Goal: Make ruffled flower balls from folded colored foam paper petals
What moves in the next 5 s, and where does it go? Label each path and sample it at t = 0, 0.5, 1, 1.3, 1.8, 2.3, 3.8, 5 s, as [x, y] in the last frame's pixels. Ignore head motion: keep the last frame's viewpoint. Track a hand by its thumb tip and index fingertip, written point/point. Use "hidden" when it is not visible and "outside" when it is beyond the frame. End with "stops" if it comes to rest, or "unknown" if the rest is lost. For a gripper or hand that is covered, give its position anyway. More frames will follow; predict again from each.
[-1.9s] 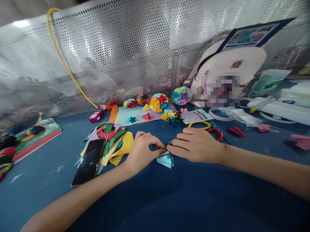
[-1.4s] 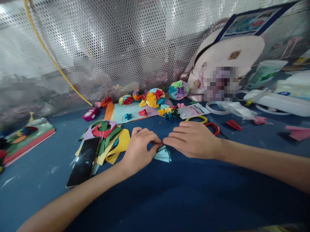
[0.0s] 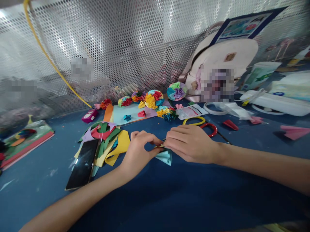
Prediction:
light blue and yellow folded petal cluster: [164, 155] [163, 155] [164, 154] [163, 152] [164, 152] [163, 154] [164, 151] [156, 138]
left hand: [161, 148]/[161, 148] [158, 146]/[162, 150] [158, 148]/[159, 151] [160, 145]/[158, 149] [161, 147]/[161, 146] [157, 146]/[162, 149] [157, 145]/[161, 148] [149, 140]/[149, 140]
right hand: [166, 143]/[169, 146] [166, 141]/[168, 145] [164, 144]/[165, 144] [164, 142]/[166, 144] [164, 142]/[168, 145] [166, 143]/[167, 144] [163, 142]/[167, 145] [163, 139]/[161, 136]

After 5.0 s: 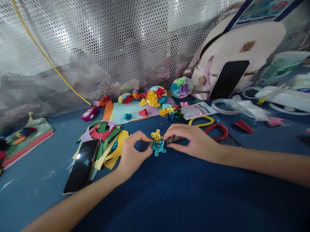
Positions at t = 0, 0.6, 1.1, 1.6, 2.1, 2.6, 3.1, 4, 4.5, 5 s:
light blue and yellow folded petal cluster: [158, 143] [161, 145] [160, 147] [162, 148] [157, 143] [157, 143] [161, 146] [157, 142] [155, 147] [151, 146]
left hand: [150, 144]/[150, 145] [155, 146]/[154, 133] [155, 146]/[155, 134] [156, 147]/[157, 136] [157, 146]/[154, 131] [158, 149]/[155, 143] [151, 150]/[156, 146] [147, 148]/[153, 143] [145, 148]/[151, 142] [141, 151]/[149, 139]

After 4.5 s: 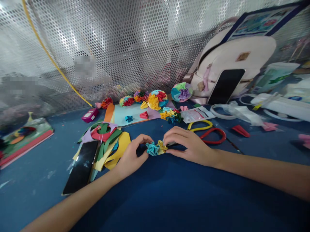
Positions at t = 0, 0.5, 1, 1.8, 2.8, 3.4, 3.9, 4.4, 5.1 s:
light blue and yellow folded petal cluster: [156, 148] [153, 147] [152, 148] [152, 147] [150, 147] [153, 144] [153, 143] [160, 157] [158, 157]
red folded petal: [144, 115] [144, 115] [144, 115] [144, 115] [158, 128] [166, 154] [175, 152] [173, 162] [169, 161]
left hand: [147, 150]/[153, 143] [143, 152]/[150, 141] [143, 153]/[150, 141] [141, 152]/[149, 142] [136, 147]/[146, 139] [150, 148]/[155, 149] [156, 152]/[156, 130] [161, 173]/[168, 143] [159, 157]/[161, 156]
right hand: [165, 149]/[165, 146] [165, 150]/[163, 148] [157, 130]/[152, 130] [133, 104]/[130, 106] [159, 125]/[154, 126] [163, 151]/[162, 149] [171, 148]/[173, 148] [175, 157]/[172, 156] [168, 155]/[166, 155]

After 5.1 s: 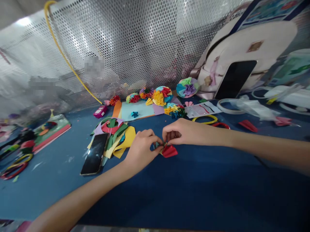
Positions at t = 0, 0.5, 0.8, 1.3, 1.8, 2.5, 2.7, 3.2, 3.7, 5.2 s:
light blue and yellow folded petal cluster: [159, 146] [163, 148] [162, 148] [162, 143] [165, 143] [162, 145] [162, 141] [168, 146] [165, 144] [168, 150]
red folded petal: [170, 151] [175, 154] [171, 156] [168, 154] [166, 157] [162, 156] [165, 155] [171, 155] [170, 158] [173, 160]
left hand: [160, 146]/[162, 146] [164, 148]/[163, 147] [161, 149]/[162, 150] [160, 148]/[163, 150] [157, 151]/[162, 150] [156, 147]/[159, 148] [160, 148]/[163, 148] [163, 149]/[169, 147] [165, 151]/[167, 150] [169, 152]/[168, 151]
right hand: [167, 144]/[166, 144] [175, 146]/[172, 145] [170, 148]/[169, 146] [166, 146]/[169, 148] [169, 137]/[164, 137] [169, 160]/[155, 138] [169, 147]/[166, 144] [170, 146]/[173, 147] [167, 151]/[172, 150] [170, 148]/[174, 151]

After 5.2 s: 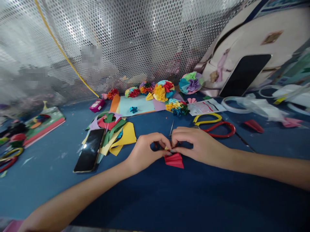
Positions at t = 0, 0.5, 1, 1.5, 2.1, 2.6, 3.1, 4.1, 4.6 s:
light blue and yellow folded petal cluster: [169, 150] [168, 148] [170, 146] [171, 149] [170, 147] [170, 146] [171, 148] [180, 155] [180, 154]
thin strip of white tape: [171, 128] [171, 128] [171, 128] [171, 128] [171, 128] [171, 128] [171, 128] [184, 146] [183, 147]
left hand: [171, 152]/[170, 151] [168, 146]/[169, 146] [169, 150]/[166, 145] [168, 152]/[170, 147] [163, 150]/[168, 141] [164, 151]/[167, 139] [166, 151]/[169, 136] [170, 152]/[175, 156] [169, 152]/[174, 155]
right hand: [172, 148]/[176, 151] [171, 148]/[176, 150] [172, 146]/[176, 151] [173, 147]/[178, 151] [174, 147]/[176, 146] [173, 147]/[176, 151] [172, 147]/[173, 146] [184, 136]/[186, 139] [189, 140]/[190, 145]

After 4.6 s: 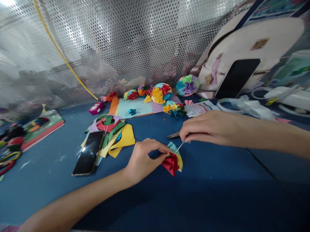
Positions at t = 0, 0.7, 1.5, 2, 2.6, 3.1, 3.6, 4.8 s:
light blue and yellow folded petal cluster: [176, 155] [177, 156] [177, 161] [176, 157] [173, 159] [173, 162] [174, 160] [170, 154]
left hand: [166, 152]/[171, 155] [167, 155]/[168, 147] [165, 154]/[171, 144] [166, 153]/[169, 140] [167, 157]/[166, 142] [167, 158]/[165, 142] [165, 153]/[166, 155] [165, 155]/[167, 158]
right hand: [184, 141]/[186, 145] [179, 146]/[176, 152] [178, 148]/[175, 151] unknown

